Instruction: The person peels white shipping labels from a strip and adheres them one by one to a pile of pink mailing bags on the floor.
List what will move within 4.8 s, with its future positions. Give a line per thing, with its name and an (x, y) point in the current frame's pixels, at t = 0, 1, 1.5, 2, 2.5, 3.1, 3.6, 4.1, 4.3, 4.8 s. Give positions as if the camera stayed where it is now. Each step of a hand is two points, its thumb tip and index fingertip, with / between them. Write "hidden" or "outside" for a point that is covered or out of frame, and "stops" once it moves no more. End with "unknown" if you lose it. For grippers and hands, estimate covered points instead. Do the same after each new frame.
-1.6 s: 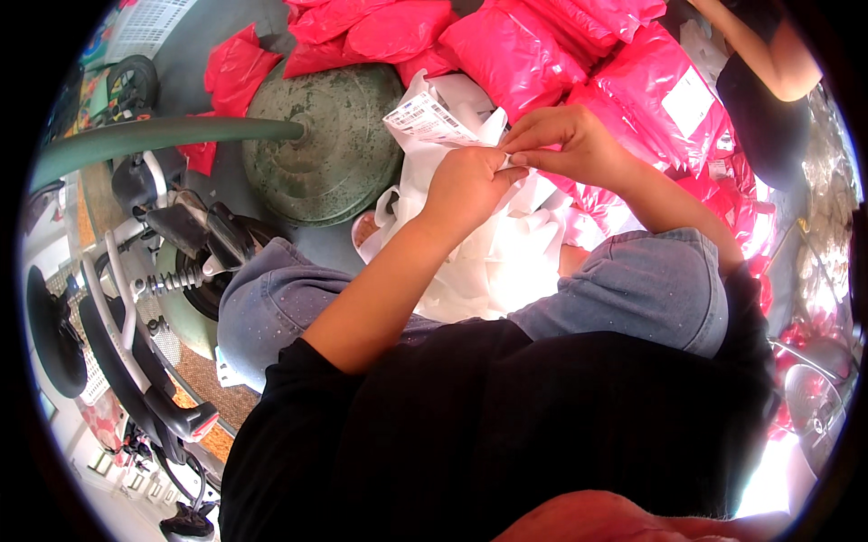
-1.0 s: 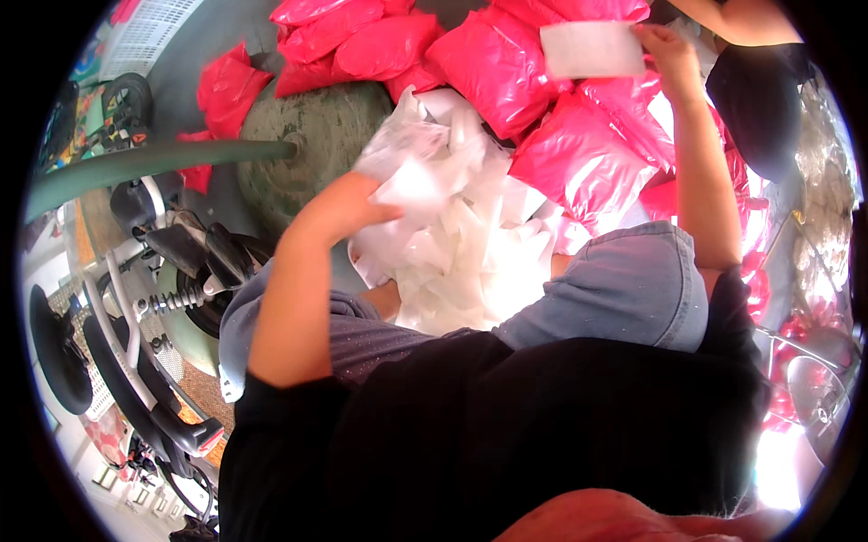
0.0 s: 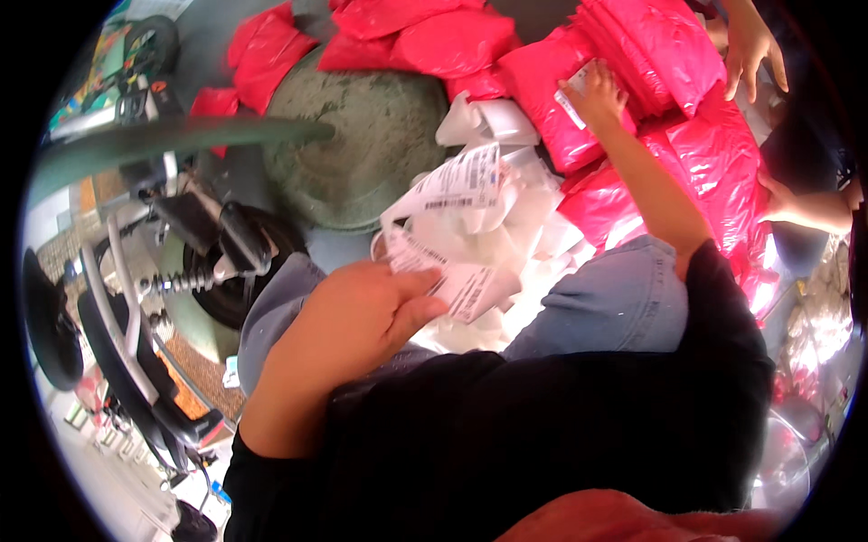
white label backing strip: (427, 251) (495, 456) (512, 501) (563, 423) (589, 301) (470, 262) (600, 328) (581, 326) (584, 317) (588, 304)
white shipping label: (461, 287) (518, 479) (540, 521) (594, 405) (624, 273) (631, 213) hidden hidden hidden (643, 232)
white shipping label: hidden hidden hidden hidden hidden (479, 273) (634, 266) (618, 277) (621, 271) (626, 260)
left hand: (437, 311)/(433, 281) (508, 456)/(515, 423) (552, 509)/(574, 489) (617, 372)/(612, 355) (636, 246)/(617, 254) (478, 284)/(468, 290) (604, 294)/(628, 224) (619, 255)/(614, 250) (624, 243)/(609, 245) (624, 247)/(613, 248)
right hand: (566, 81)/(599, 60) (521, 496)/(532, 502) (582, 496)/(590, 481) (634, 384)/(643, 378) (652, 247)/(654, 243) (651, 198)/(666, 190) (665, 273)/(665, 225) (654, 261)/(659, 248) (658, 252)/(664, 249) (651, 250)/(655, 246)

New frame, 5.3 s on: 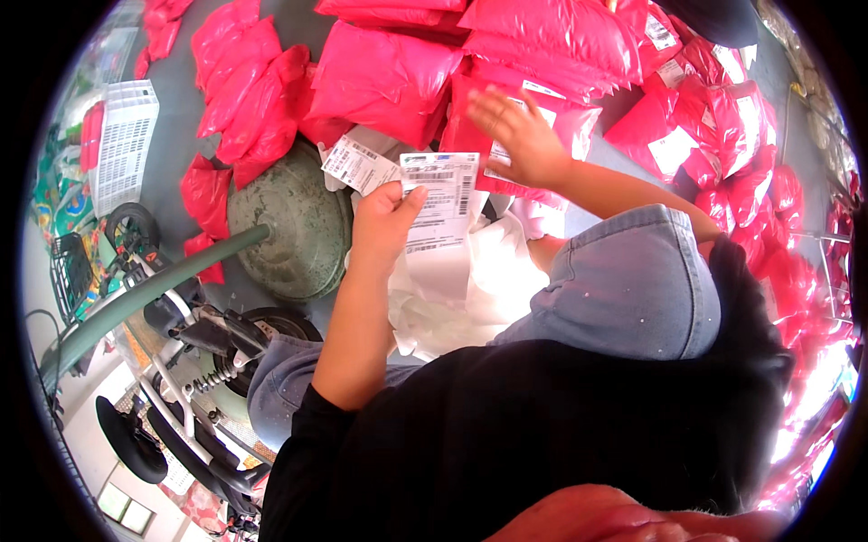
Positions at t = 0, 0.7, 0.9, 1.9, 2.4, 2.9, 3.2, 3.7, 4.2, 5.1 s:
white label backing strip: (438, 264) (475, 238) (477, 217) (439, 190) (376, 351) (318, 272) (332, 205) (473, 110) (382, 94) (361, 276)
white shipping label: (438, 201) (489, 176) (497, 161) (543, 23) hidden hidden hidden hidden hidden hidden
white shipping label: hidden hidden hidden (400, 167) (339, 216) (319, 162) (335, 109) outside outside outside
left hand: (422, 189)/(430, 188) (490, 160)/(470, 178) (493, 146)/(466, 167) (422, 206)/(422, 199) (306, 292)/(242, 220) (272, 153)/(295, 158) (310, 116)/(326, 127) (453, 125)/(453, 127) (364, 88)/(358, 116) (324, 234)/(335, 208)
right hand: (481, 158)/(476, 102) (496, 144)/(507, 133) (508, 135)/(518, 124) (517, 4)/outside (280, 197)/(280, 160) (256, 143)/(262, 123) (292, 62)/(298, 52) outside outside (268, 129)/(304, 69)

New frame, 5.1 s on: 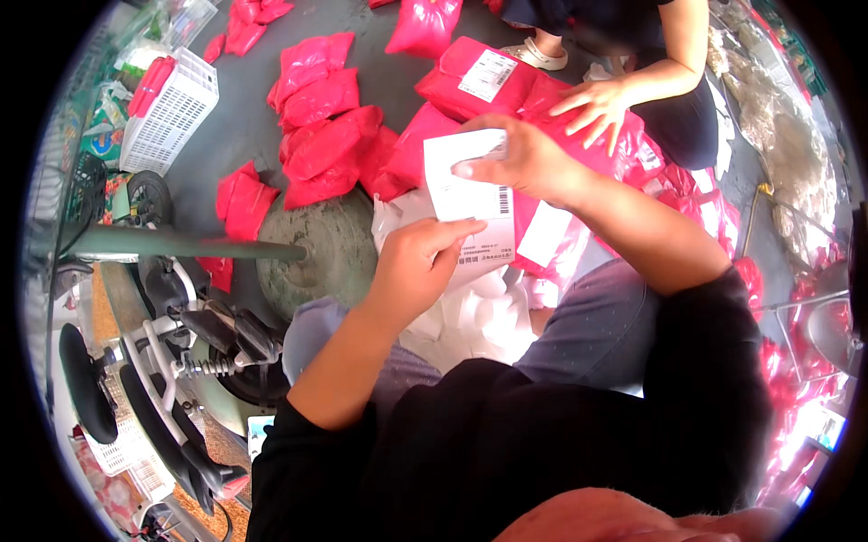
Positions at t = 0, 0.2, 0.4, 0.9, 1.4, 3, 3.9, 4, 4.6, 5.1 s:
white label backing strip: (475, 268) (481, 304) (481, 321) (510, 295) (508, 292) (433, 305) (417, 256) (412, 249) (408, 255) (415, 232)
white shipping label: (471, 194) (503, 211) (512, 221) (530, 225) (537, 233) (478, 86) (478, 86) hidden hidden hidden
white shipping label: hidden hidden hidden hidden hidden (432, 247) (422, 200) (419, 195) (423, 199) (439, 177)
left hand: (459, 237)/(472, 223) (495, 242)/(492, 199) (514, 236)/(513, 220) (530, 225)/(525, 225) (526, 243)/(516, 260) (437, 257)/(457, 240) (417, 191)/(410, 202) (414, 190)/(408, 200) (421, 196)/(425, 197) (413, 195)/(410, 206)
right hand: (465, 162)/(467, 137) (520, 212)/(529, 206) (536, 226)/(547, 223) (553, 210)/(554, 199) (552, 209)/(555, 206) (497, 188)/(492, 174) (422, 165)/(422, 164) (430, 151)/(431, 148) (430, 178)/(438, 176) (447, 154)/(454, 152)

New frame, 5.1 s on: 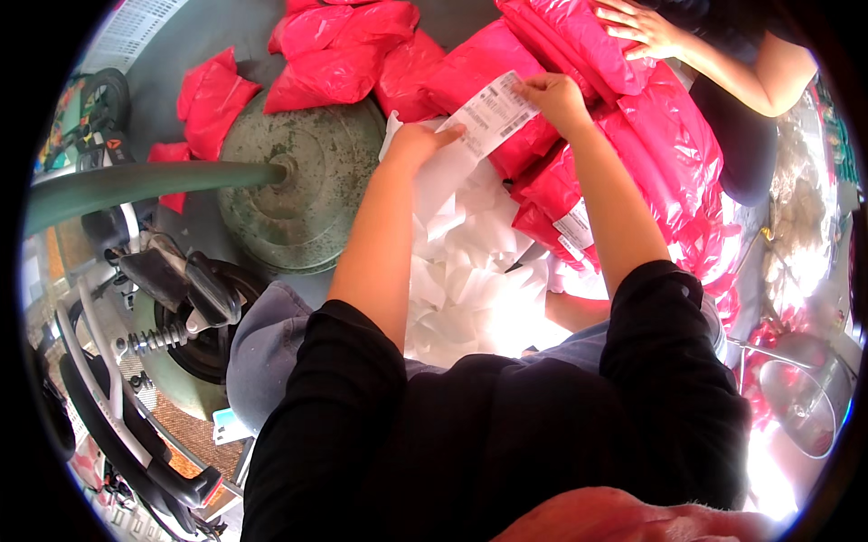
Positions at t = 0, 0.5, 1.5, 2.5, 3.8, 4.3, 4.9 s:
white label backing strip: (441, 176) (383, 198) (561, 283) (612, 196) (583, 342) (542, 257) (562, 100)
white shipping label: (491, 115) (502, 83) (580, 133) hidden hidden hidden hidden
white shipping label: hidden (338, 163) (657, 272) (688, 152) (713, 170) stops
white shipping label: hidden hidden hidden hidden (646, 232) (591, 149) (611, 29)
left hand: (452, 129)/(438, 139) (338, 163)/(338, 166) (625, 223)/(616, 170) (612, 165)/(597, 191) (600, 255)/(652, 217) (588, 117)/(580, 129) (568, 73)/(545, 91)
right hand: (508, 90)/(514, 90) (515, 78)/(546, 55) (654, 205)/(655, 191) (696, 131)/(698, 131) (690, 209)/(691, 167) (637, 110)/(628, 103) (636, 11)/(634, 11)

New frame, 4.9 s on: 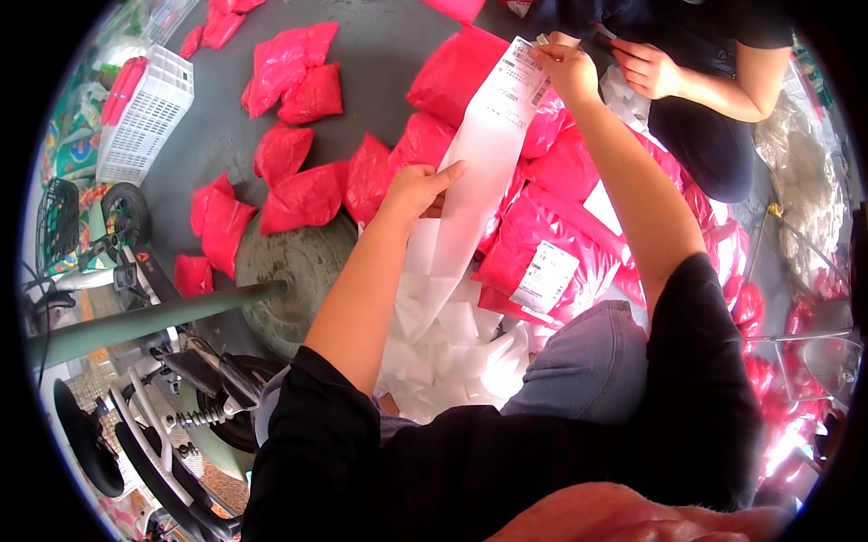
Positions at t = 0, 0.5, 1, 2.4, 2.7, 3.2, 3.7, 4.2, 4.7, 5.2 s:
white label backing strip: (468, 190) (413, 214) (411, 365) (404, 326) (400, 307) (407, 258) (378, 296) (380, 394) (451, 467) (507, 423)
white shipping label: (513, 84) (494, 90) (501, 89) (501, 89) (501, 89) (501, 89) hidden hidden hidden hidden
white shipping label: hidden (359, 236) (354, 329) (426, 267) (428, 249) (448, 186) (433, 188) (439, 201) stops
white shipping label: hidden hidden hidden hidden hidden hidden (350, 272) (402, 355) (486, 421) (554, 355)
left hand: (462, 164)/(454, 185) (363, 228)/(363, 254) (345, 357)/(344, 330) (423, 246)/(423, 248) (418, 242)/(415, 258) (366, 264)/(364, 283) (348, 287)/(347, 290) (380, 356)/(392, 328) (466, 439)/(471, 409) (542, 331)/(536, 333)
right hand: (526, 54)/(529, 53) (490, 65)/(518, 40) (407, 340)/(384, 270) (427, 240)/(435, 233) (432, 227)/(438, 222) (459, 157)/(461, 149) (415, 190)/(438, 144) (390, 309)/(402, 281) (502, 423)/(501, 399) (577, 345)/(584, 324)

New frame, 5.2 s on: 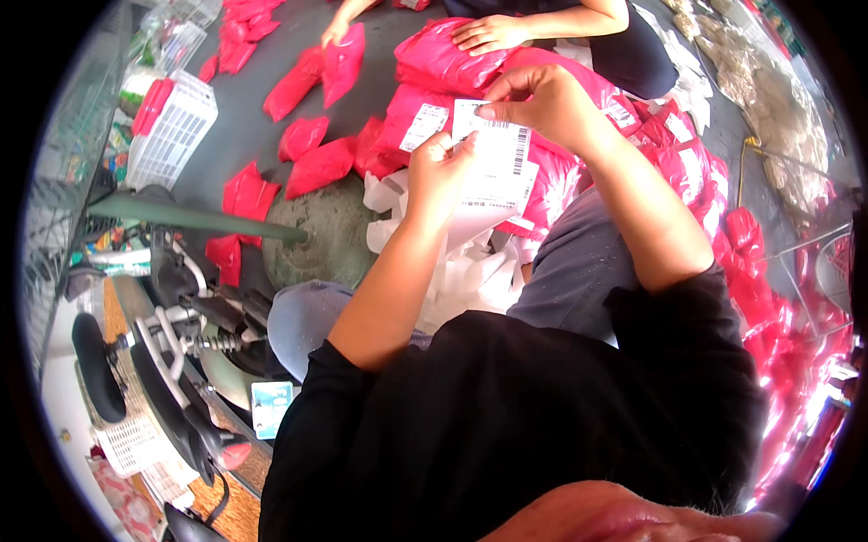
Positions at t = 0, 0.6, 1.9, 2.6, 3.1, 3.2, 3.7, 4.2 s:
white label backing strip: (472, 224) (531, 159) (420, 271) (404, 215) (408, 243) (399, 246) (336, 244) (363, 246)
white shipping label: (491, 153) (566, 96) hidden hidden (563, 94) (563, 94) hidden hidden
white shipping label: hidden hidden (438, 221) (418, 151) (436, 132) (433, 129) (421, 137) (418, 133)
white shipping label: hidden hidden hidden hidden (401, 221) (393, 228) (329, 207) (376, 193)
left hand: (477, 136)/(479, 149) (503, 144)/(509, 169) (445, 228)/(447, 217) (402, 177)/(409, 205) (380, 227)/(375, 250) (371, 239)/(363, 253) (320, 226)/(329, 216) (360, 226)/(371, 202)
right hand: (487, 115)/(491, 108) (573, 67)/(578, 67) (434, 197)/(427, 188) (423, 119)/(428, 119) (441, 112)/(448, 103) (438, 114)/(442, 98) (404, 145)/(422, 111) (368, 158)/(369, 157)

